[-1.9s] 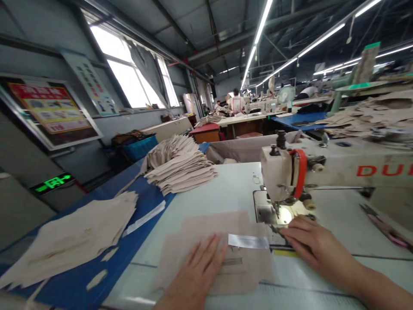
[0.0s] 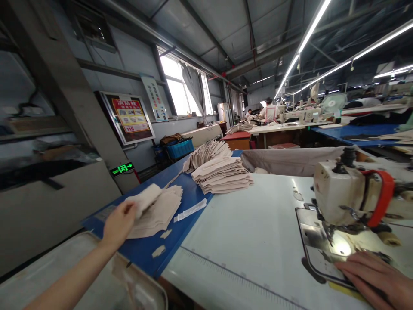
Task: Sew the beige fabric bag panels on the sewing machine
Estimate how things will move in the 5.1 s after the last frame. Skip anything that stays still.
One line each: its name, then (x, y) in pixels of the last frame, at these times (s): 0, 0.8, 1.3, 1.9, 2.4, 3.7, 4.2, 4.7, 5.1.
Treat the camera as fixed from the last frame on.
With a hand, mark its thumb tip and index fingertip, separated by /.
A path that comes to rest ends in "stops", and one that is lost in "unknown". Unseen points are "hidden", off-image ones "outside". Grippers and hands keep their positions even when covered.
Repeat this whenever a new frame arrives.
beige zippered bag panel: (138, 205) (242, 255) (254, 254) (262, 256) (262, 256) (253, 249) (254, 246) (257, 244) (257, 241)
white label strip: hidden hidden hidden (198, 206) (200, 203) (303, 249) (313, 249) (314, 245) (299, 236)
left hand: (138, 203)/(139, 206) (280, 243)/(281, 258) (300, 280)/(299, 250) (201, 205)/(200, 206) (199, 204)/(198, 209) (302, 251)/(304, 258) (311, 254)/(314, 265) (309, 249)/(314, 258) (312, 248)/(318, 256)

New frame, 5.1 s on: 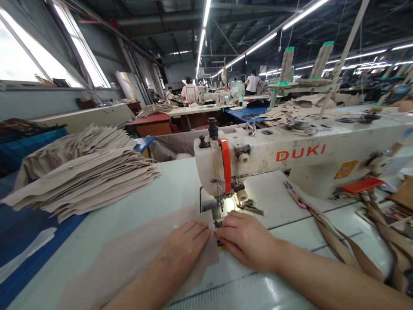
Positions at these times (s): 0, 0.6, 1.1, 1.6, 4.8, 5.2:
beige zippered bag panel: (143, 265) (152, 253) (162, 236) (161, 236) (67, 173) (67, 173)
white label strip: (194, 227) (199, 221) (206, 212) (204, 211) hidden hidden
left hand: (203, 235)/(211, 236) (210, 233)/(218, 223) (218, 222)/(224, 213) (218, 222)/(224, 214) unknown
right hand: (220, 242)/(216, 243) (222, 228)/(223, 230) (226, 218)/(227, 221) (228, 219)/(229, 223) unknown

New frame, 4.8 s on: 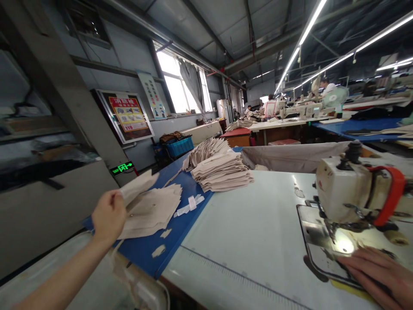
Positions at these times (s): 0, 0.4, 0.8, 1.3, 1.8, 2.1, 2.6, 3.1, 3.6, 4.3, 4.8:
beige zippered bag panel: (132, 191) (195, 257) (245, 259) (252, 258) (252, 258) (253, 252) (266, 249) (266, 242) (268, 241) (264, 241) (263, 238)
white label strip: hidden hidden hidden (192, 201) (198, 197) (247, 228) (293, 246) (313, 252) (316, 238) (301, 235) (299, 238)
left hand: (122, 192)/(128, 193) (232, 244)/(242, 240) (293, 264)/(297, 261) (194, 198)/(190, 203) (202, 193)/(200, 196) (253, 224)/(253, 213) (298, 247)/(294, 246) (315, 254)/(308, 251) (323, 252)/(327, 252) (317, 247)/(321, 257) (309, 248)/(320, 257)

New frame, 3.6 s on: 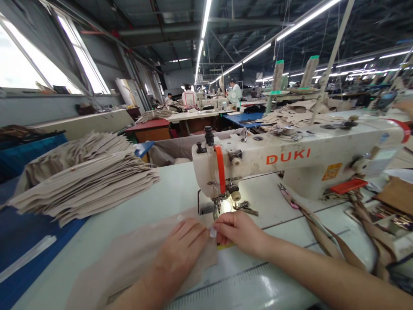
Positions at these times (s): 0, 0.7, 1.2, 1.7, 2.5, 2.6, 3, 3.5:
beige zippered bag panel: (142, 269) (145, 267) (146, 263) (139, 271) (158, 239) stops
white label strip: (201, 228) (194, 230) (194, 233) (192, 235) (203, 214) (203, 214) (202, 214) (199, 210)
left hand: (202, 241)/(211, 235) (205, 234)/(210, 240) (201, 238)/(211, 239) (206, 247)/(213, 236) (214, 224)/(220, 215) (214, 224)/(220, 215) (214, 224)/(221, 214) (209, 224)/(215, 213)
right hand: (210, 226)/(215, 237) (218, 252)/(216, 254) (218, 252)/(216, 254) (216, 241)/(216, 242) (223, 220)/(224, 221) (223, 221)/(224, 220) (225, 221)/(224, 222) (226, 221)/(225, 226)

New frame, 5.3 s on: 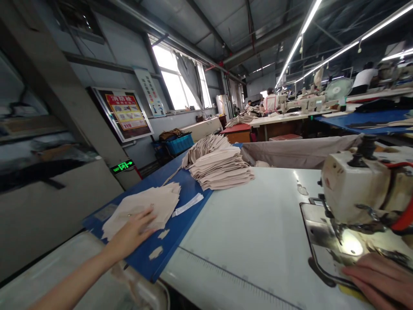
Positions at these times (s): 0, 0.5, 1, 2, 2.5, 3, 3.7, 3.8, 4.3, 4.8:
beige zippered bag panel: (141, 209) (138, 211) (133, 185) (269, 257) (269, 257) (267, 250) (264, 246) (265, 247) (266, 239) (266, 240)
white label strip: hidden hidden hidden (196, 198) (196, 201) (272, 230) (312, 241) (313, 237) (304, 233) (304, 234)
left hand: (155, 225)/(157, 218) (163, 218)/(163, 221) (151, 190)/(155, 184) (195, 197)/(196, 200) (192, 200)/(193, 203) (264, 232)/(266, 231) (320, 248)/(323, 257) (322, 244)/(324, 253) (323, 245)/(326, 255) (320, 243)/(328, 254)

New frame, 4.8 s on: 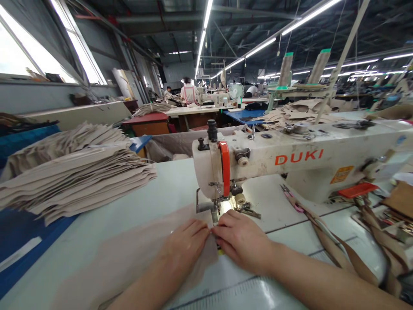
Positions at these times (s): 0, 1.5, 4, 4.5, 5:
beige zippered bag panel: (142, 267) (155, 236) (50, 173) stops
white label strip: (192, 230) (201, 214) hidden hidden hidden
left hand: (203, 232)/(211, 236) (212, 228)/(219, 216) outside outside unknown
right hand: (217, 240)/(215, 240) (223, 222)/(224, 224) unknown

